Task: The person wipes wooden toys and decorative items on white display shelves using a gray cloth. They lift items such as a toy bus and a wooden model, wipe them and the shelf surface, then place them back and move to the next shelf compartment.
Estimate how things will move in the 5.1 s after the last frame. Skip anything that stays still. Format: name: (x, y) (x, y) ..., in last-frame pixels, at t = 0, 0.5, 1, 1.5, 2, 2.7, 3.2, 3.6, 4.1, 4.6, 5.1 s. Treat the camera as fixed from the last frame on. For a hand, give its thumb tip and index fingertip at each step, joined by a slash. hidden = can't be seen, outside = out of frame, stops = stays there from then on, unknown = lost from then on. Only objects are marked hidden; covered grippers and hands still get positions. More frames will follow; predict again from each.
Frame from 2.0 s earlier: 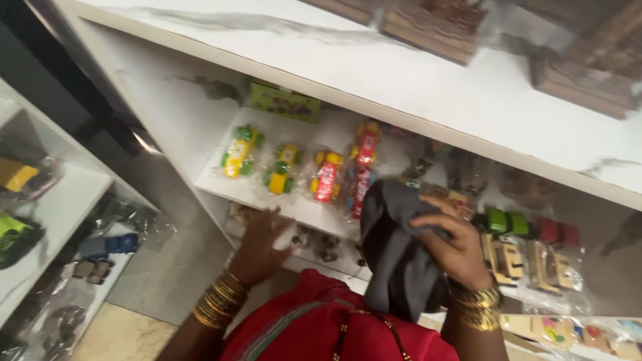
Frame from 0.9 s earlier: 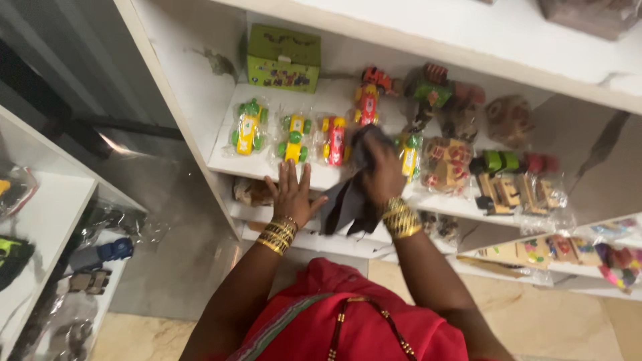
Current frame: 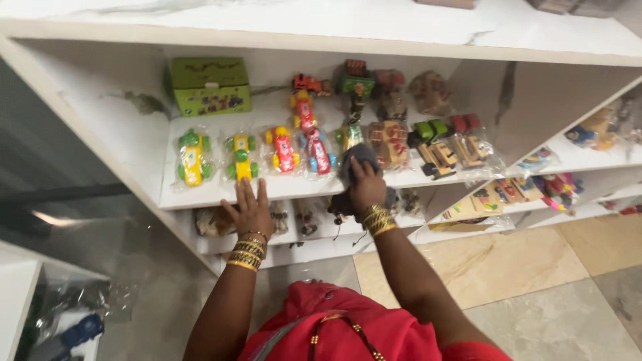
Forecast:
gray cloth: (356, 175) (388, 190) (408, 254) (517, 313) outside (596, 283) (585, 231) (595, 175) (524, 151) (523, 157) (524, 162)
left hand: (267, 216)/(260, 180) (270, 218)/(259, 181) (269, 224)/(255, 187) (322, 241)/(290, 214) (440, 305)/(424, 285) (533, 209)/(534, 196) (524, 168)/(500, 143) (505, 163)/(475, 138) (490, 162)/(460, 138) (503, 163)/(475, 131) (510, 168)/(484, 136)
right hand: (356, 183)/(352, 158) (387, 195)/(385, 172) (416, 239)/(417, 214) (537, 305)/(547, 283) outside (620, 291)/(626, 271) (599, 231)/(599, 212) (603, 171)/(604, 152) (518, 139)/(521, 115) (516, 143)/(520, 117) (513, 143)/(514, 123)

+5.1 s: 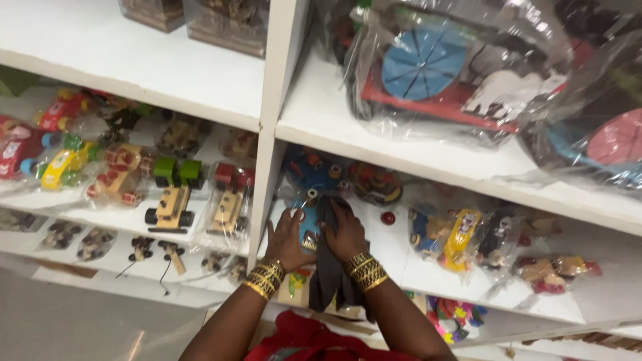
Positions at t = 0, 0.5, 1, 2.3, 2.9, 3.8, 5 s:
gray cloth: (329, 256) (327, 265) (329, 268) (328, 267) (321, 253) (347, 273) (343, 282)
left hand: (318, 258)/(298, 208) (308, 249)/(290, 206) (314, 254)/(286, 207) (316, 259)/(291, 208) (302, 250)/(292, 213) (321, 258)/(293, 209) (320, 262)/(286, 209)
right hand: (324, 228)/(331, 203) (330, 229)/(325, 210) (326, 269)/(316, 249) (327, 251)/(322, 235) (301, 218)/(293, 205) (357, 241)/(349, 231) (346, 277)/(334, 266)

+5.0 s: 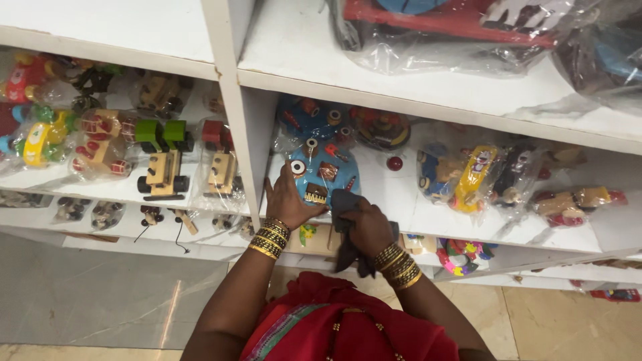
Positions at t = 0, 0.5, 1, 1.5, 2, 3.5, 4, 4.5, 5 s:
gray cloth: (351, 229) (353, 227) (372, 212) (362, 212) (378, 229) (373, 215) (375, 215) (373, 215) (374, 210)
left hand: (326, 211)/(285, 160) (326, 211)/(298, 162) (323, 211)/(297, 163) (326, 207)/(294, 162) (324, 205)/(294, 162) (327, 152)/(301, 124) (340, 141)/(318, 111) (368, 124)/(361, 114) (389, 111)/(382, 106)
right hand: (354, 223)/(341, 213) (362, 227)/(352, 213) (373, 205)/(377, 190) (355, 165)/(351, 154) (382, 217)/(375, 206) (379, 193)/(376, 182) (379, 197)/(379, 189) (374, 198)/(372, 190) (373, 198)/(370, 189)

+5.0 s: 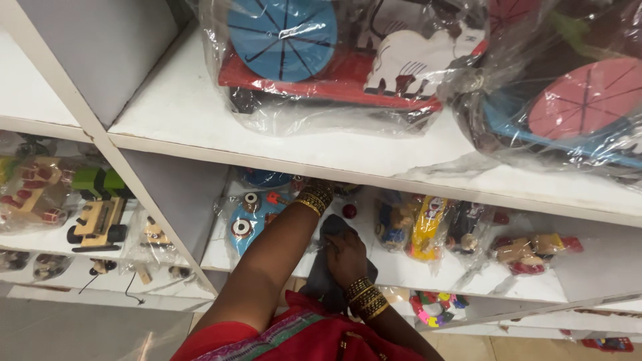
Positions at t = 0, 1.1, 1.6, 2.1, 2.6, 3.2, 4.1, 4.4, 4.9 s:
gray cloth: (331, 259) (381, 258) (336, 245) (349, 238) (342, 280) (369, 258) (367, 265) (384, 281) (317, 305)
red and orange wooden cup-and-ball toy: hidden (303, 209) (315, 217) (313, 218) (327, 232) (319, 229) (309, 229) (294, 213) (296, 216)
left hand: (348, 157)/(342, 152) (292, 194)/(295, 191) (320, 213)/(331, 215) (318, 212)/(326, 213) (331, 221)/(341, 224) (314, 212)/(321, 204) (308, 220)/(312, 214) (293, 204)/(292, 198) (293, 207)/(288, 200)
right hand: (330, 246)/(327, 236) (405, 256)/(407, 243) (340, 258)/(341, 244) (341, 259)/(351, 247) (349, 261)/(344, 243) (401, 258)/(407, 235) (408, 239)/(393, 228) (412, 253)/(388, 238) (340, 302)/(322, 279)

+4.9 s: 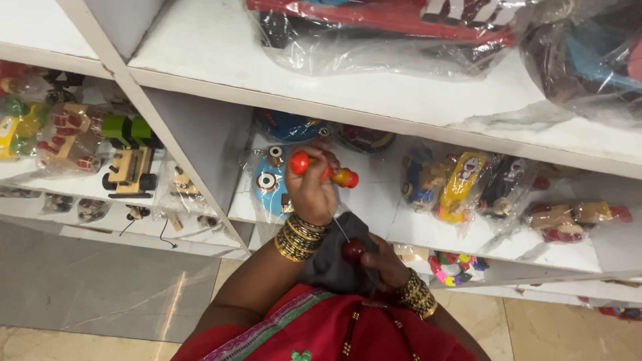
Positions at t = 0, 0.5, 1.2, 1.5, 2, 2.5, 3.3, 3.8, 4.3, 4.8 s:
gray cloth: (341, 259) (349, 241) (370, 219) (367, 221) (365, 221) (365, 221) (390, 209) (388, 233) (384, 220) (360, 191)
red and orange wooden cup-and-ball toy: (324, 170) (335, 160) (370, 132) stops
dark blue round wooden toy in plastic wrap: (291, 125) (291, 125) (291, 125) (291, 125) (296, 124) (302, 120) (346, 180) (342, 181) (341, 178) (341, 170)
left hand: (320, 161)/(315, 153) (324, 142)/(326, 140) (384, 121)/(383, 117) (335, 98)/(320, 84) (288, 73)/(274, 68) (289, 86)/(280, 84) (317, 190)/(324, 191) (325, 198)/(327, 188) (325, 203)/(325, 190) (323, 204)/(323, 190)
right hand: (364, 258)/(346, 235) (370, 233)/(368, 210) (381, 206)/(392, 196) (381, 207)/(392, 197) (379, 208)/(392, 200) (380, 207)/(392, 200) (384, 207)/(394, 195) (387, 221)/(385, 215) (354, 235)/(345, 217) (334, 203)/(323, 193)

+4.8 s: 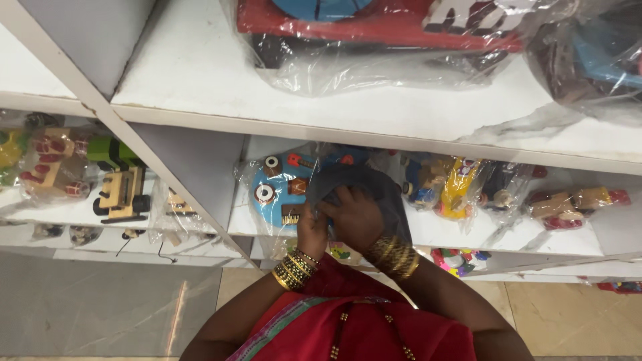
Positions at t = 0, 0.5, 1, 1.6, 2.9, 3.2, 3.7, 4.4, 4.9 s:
gray cloth: (363, 196) (385, 208) (380, 233) (366, 213) (397, 218) stops
dark blue round wooden toy in plastic wrap: (343, 175) (344, 188) (350, 187) (346, 181) (289, 119) (293, 118) (270, 143) hidden hidden
left hand: (326, 209)/(324, 195) (326, 209)/(325, 193) (324, 208)/(325, 194) (322, 212)/(321, 193) (264, 105)/(263, 113) (263, 97)/(271, 106) (330, 115)/(324, 103) (353, 119)/(349, 112) (343, 117)/(341, 109)
right hand: (338, 209)/(326, 199) (369, 175)/(370, 163) (362, 250)/(351, 235) (338, 240)/(326, 224) (376, 231)/(371, 222) (376, 230)/(369, 222) (373, 235)/(366, 229) stops

